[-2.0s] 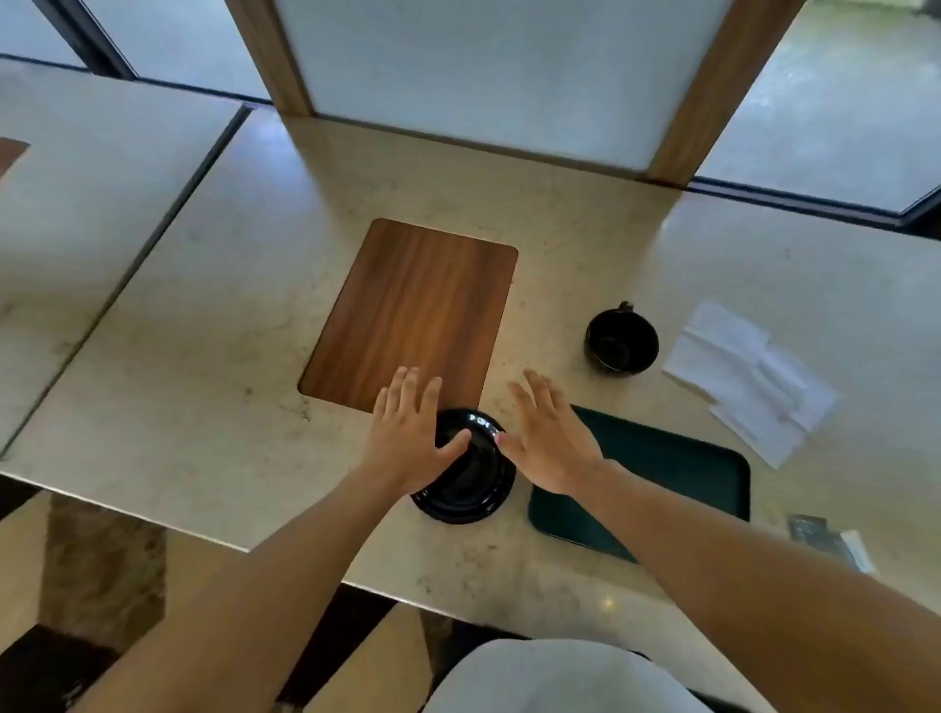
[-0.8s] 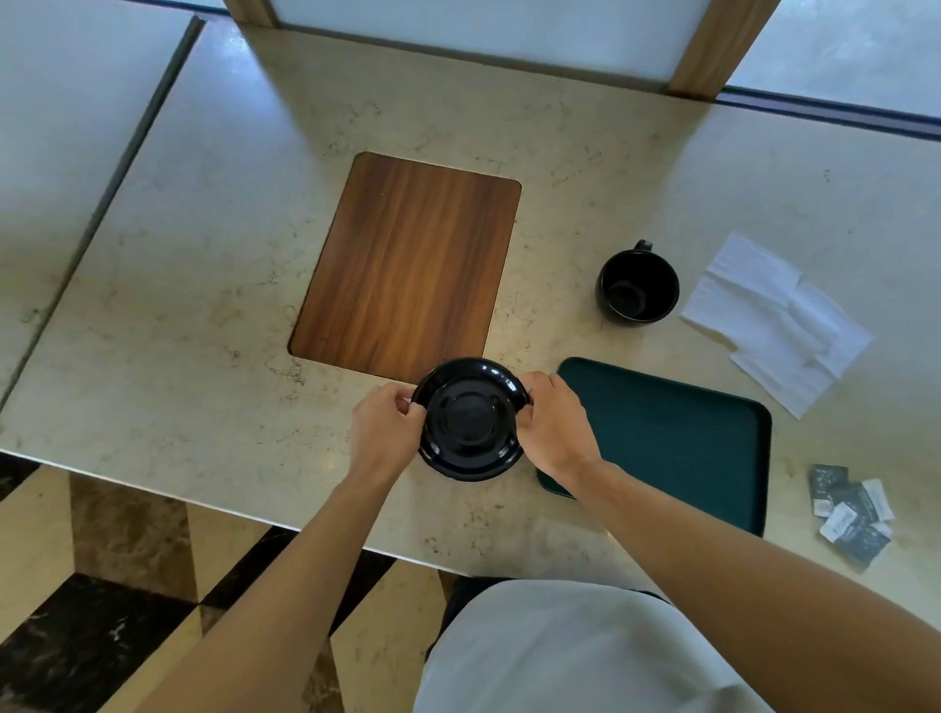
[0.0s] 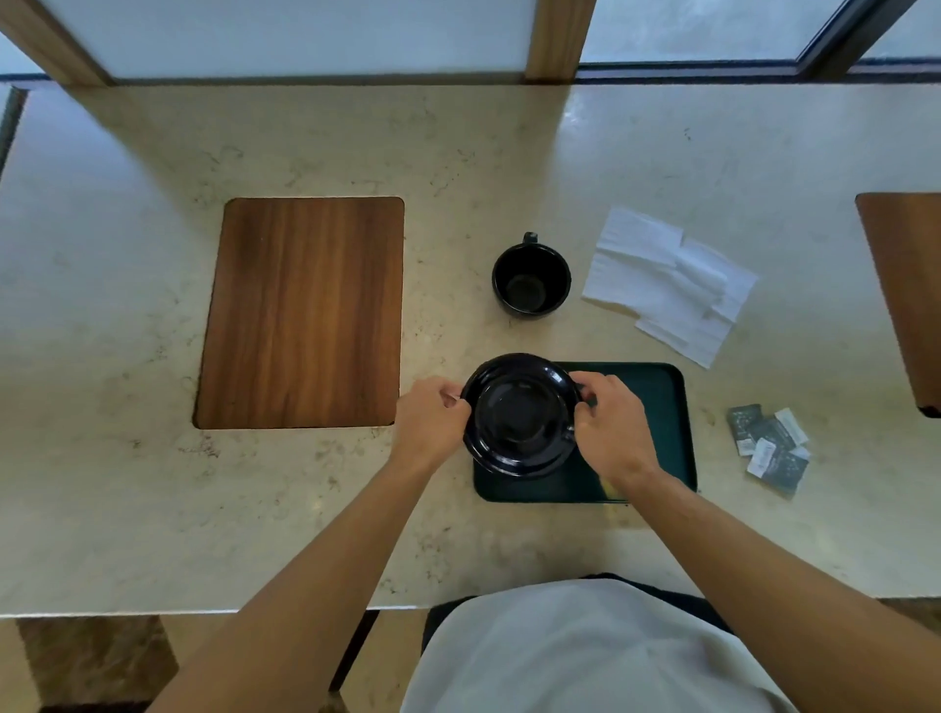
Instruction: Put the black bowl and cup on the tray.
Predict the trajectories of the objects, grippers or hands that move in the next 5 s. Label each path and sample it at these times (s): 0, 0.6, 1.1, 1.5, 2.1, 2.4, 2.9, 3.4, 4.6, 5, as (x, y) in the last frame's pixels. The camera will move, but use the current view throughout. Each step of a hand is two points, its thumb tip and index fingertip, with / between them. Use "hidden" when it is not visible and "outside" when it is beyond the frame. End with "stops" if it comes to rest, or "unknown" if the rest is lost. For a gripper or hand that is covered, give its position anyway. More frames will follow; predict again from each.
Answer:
black cup: (531, 279) (531, 279) (531, 279) (531, 279) (532, 278) (530, 280) (527, 337) (530, 408) stops
left hand: (461, 400)/(460, 390) (466, 401)/(468, 391) (479, 381)/(472, 387) (493, 291)/(486, 296) (503, 276)/(514, 280) (497, 288)/(515, 281) (496, 357)/(497, 345) (501, 408)/(486, 361) (500, 418)/(489, 400) (500, 418)/(489, 400)
right hand: (585, 402)/(568, 375) (588, 402)/(571, 376) (588, 380)/(587, 362) (584, 294)/(576, 283) (575, 278)/(546, 264) (573, 277)/(546, 258) (569, 345)/(550, 306) (568, 382)/(536, 361) (564, 378)/(544, 370) (565, 379)/(544, 370)

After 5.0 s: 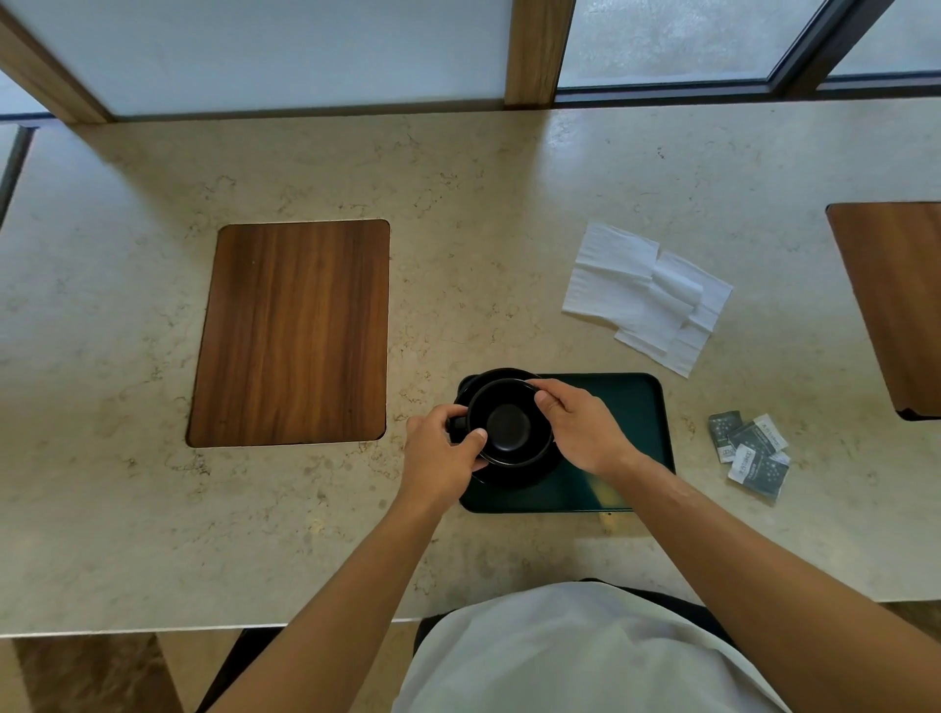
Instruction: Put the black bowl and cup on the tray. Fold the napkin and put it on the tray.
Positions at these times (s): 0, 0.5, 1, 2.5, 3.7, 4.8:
white paper napkin: (610, 273) (610, 273) (610, 273) (615, 275) (625, 261) (625, 410)
left hand: (480, 430)/(471, 412) (476, 419)/(453, 403) (483, 347)/(473, 341) (601, 275)/(605, 272) (615, 251)/(611, 250) (604, 382)/(604, 383)
right hand: (543, 390)/(524, 382) (543, 390)/(532, 386) (594, 360)/(579, 353) (636, 281)/(636, 276) (629, 262)/(631, 259) (646, 391)/(647, 392)

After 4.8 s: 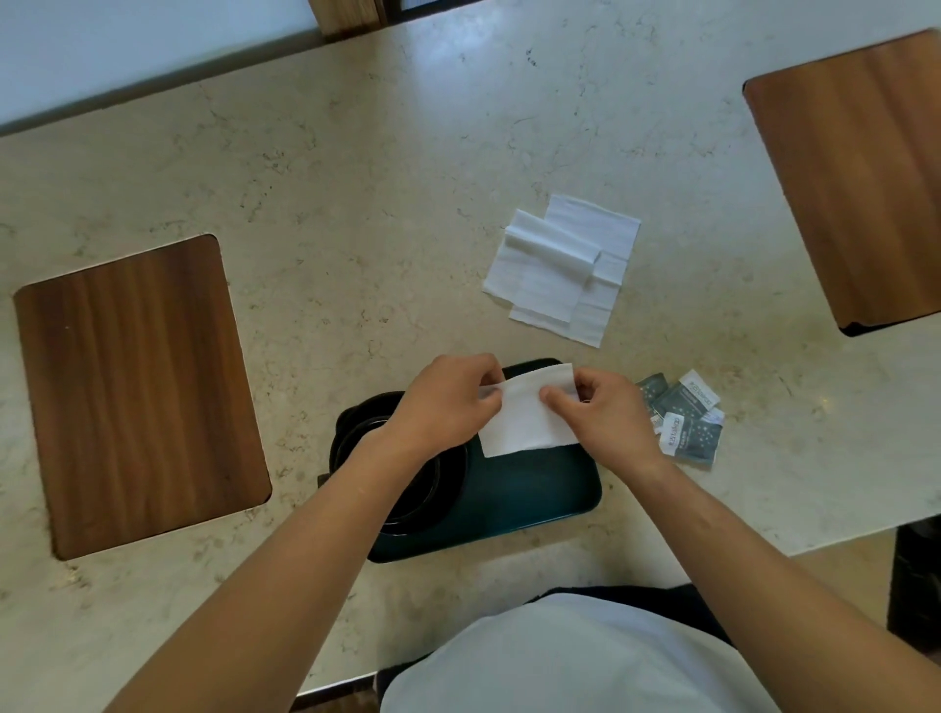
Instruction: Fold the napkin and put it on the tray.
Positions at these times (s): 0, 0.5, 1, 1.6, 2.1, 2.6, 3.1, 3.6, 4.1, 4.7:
white paper napkin: (541, 266) (541, 266) (541, 266) (541, 266) (541, 266) (555, 245) (564, 235) (566, 240) (571, 243) (561, 253)
left hand: (494, 387)/(498, 385) (488, 386)/(484, 390) (484, 382)/(472, 378) (503, 333)/(493, 323) (529, 238)/(534, 227) (541, 225)/(544, 216) (520, 233)/(530, 197) (531, 230)/(539, 216) (529, 229)/(531, 227) (518, 219)/(518, 216)
right hand: (546, 384)/(549, 383) (552, 383)/(560, 392) (550, 389)/(573, 392) (564, 353)/(575, 363) (578, 265)/(585, 252) (586, 238)/(585, 244) (597, 232)/(591, 238) (598, 234)/(591, 242) (619, 226)/(614, 214) (579, 248)/(582, 248)

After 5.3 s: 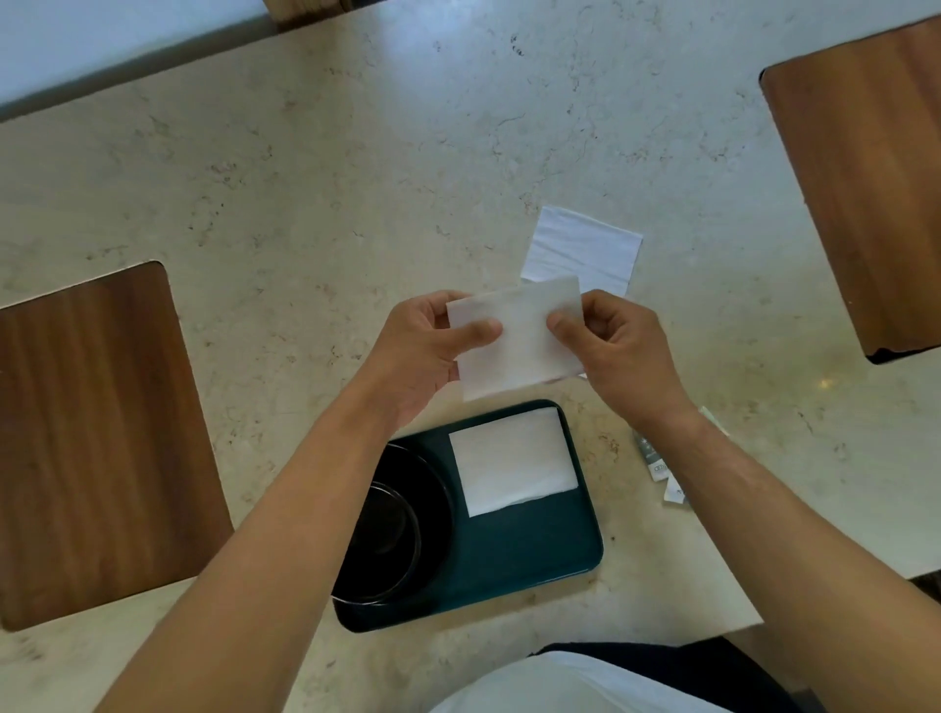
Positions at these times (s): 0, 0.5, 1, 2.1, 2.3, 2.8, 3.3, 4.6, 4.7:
white paper napkin: (518, 337) (518, 428) (516, 454) (515, 455) (508, 470) (508, 470) (508, 470) (508, 470) hidden
white paper napkin: (576, 272) (576, 272) (576, 272) (576, 272) (576, 272) (576, 272) (583, 290) (512, 474) (510, 483)
left hand: (494, 330)/(489, 316) (487, 419)/(483, 417) (474, 441)/(472, 445) (482, 428)/(465, 411) (498, 382)/(491, 370) (559, 278)/(560, 268) (559, 279)/(558, 278) (483, 420)/(488, 423) (480, 427)/(485, 429)
right hand: (553, 315)/(547, 320) (547, 414)/(543, 417) (547, 440)/(554, 448) (550, 430)/(570, 444) (569, 396)/(579, 400) (617, 307)/(615, 294) (607, 304)/(609, 297) (543, 451)/(554, 434) (545, 458)/(555, 443)

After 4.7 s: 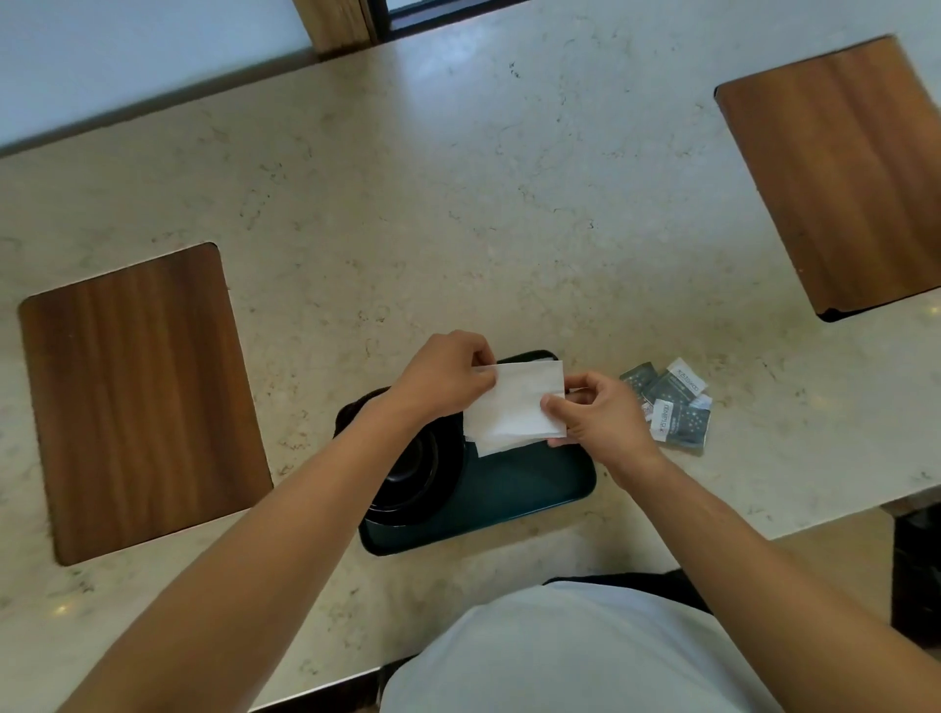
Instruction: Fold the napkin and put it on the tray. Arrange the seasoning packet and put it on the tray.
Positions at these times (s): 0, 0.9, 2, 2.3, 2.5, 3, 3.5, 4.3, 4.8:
gray and white seasoning packet: (679, 423) (679, 423) (679, 423) (679, 423) (679, 423) (679, 423) (678, 423) (677, 422) (651, 435)
left hand: (488, 369)/(493, 373) (483, 369)/(461, 388) (472, 366)/(453, 390) (475, 369)/(444, 380) (494, 410)/(490, 394) (496, 433)/(498, 416) (602, 433)/(599, 409) (669, 434)/(644, 407) (649, 432)/(659, 429)
right hand: (544, 397)/(553, 386) (548, 377)/(556, 379) (549, 370)/(559, 381) (549, 380)/(556, 378) (548, 407)/(537, 370) (561, 410)/(556, 356) (642, 436)/(648, 390) (689, 424)/(684, 411) (673, 437)/(669, 433)

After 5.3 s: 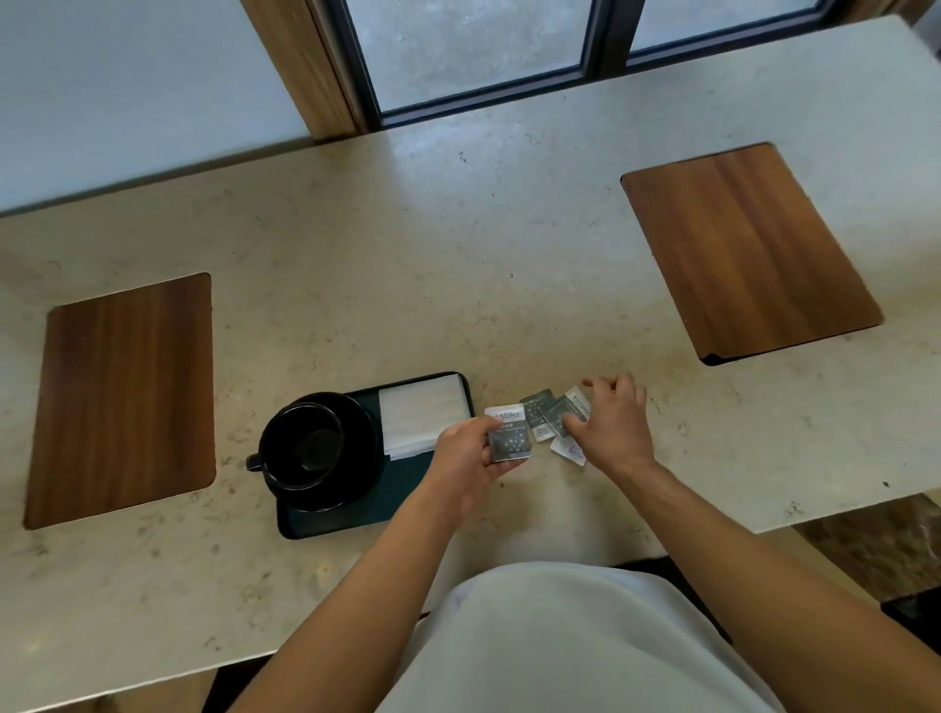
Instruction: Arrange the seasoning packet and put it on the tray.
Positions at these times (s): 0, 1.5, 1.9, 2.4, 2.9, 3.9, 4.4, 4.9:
gray and white seasoning packet: (569, 407) (526, 425) (503, 444) (487, 445) (481, 448) hidden hidden hidden
gray and white seasoning packet: (541, 413) (541, 413) (541, 413) (541, 413) (538, 415) (481, 435) (479, 452) (477, 452)
gray and white seasoning packet: (569, 448) (569, 448) (569, 448) (569, 448) (569, 448) (569, 448) (569, 448) (549, 455)
left hand: (501, 426)/(507, 424) (501, 434)/(512, 422) (511, 456)/(513, 429) (486, 450)/(492, 432) (476, 451)/(483, 434) (476, 464)/(486, 431) (475, 467)/(484, 441) (469, 462)/(476, 441)
right hand: (565, 415)/(586, 385) (530, 406)/(522, 404) (513, 414)/(514, 397) (540, 426)/(554, 376) (539, 434)/(537, 391) (497, 426)/(507, 434) (527, 430)/(538, 429) (554, 444)/(553, 434)

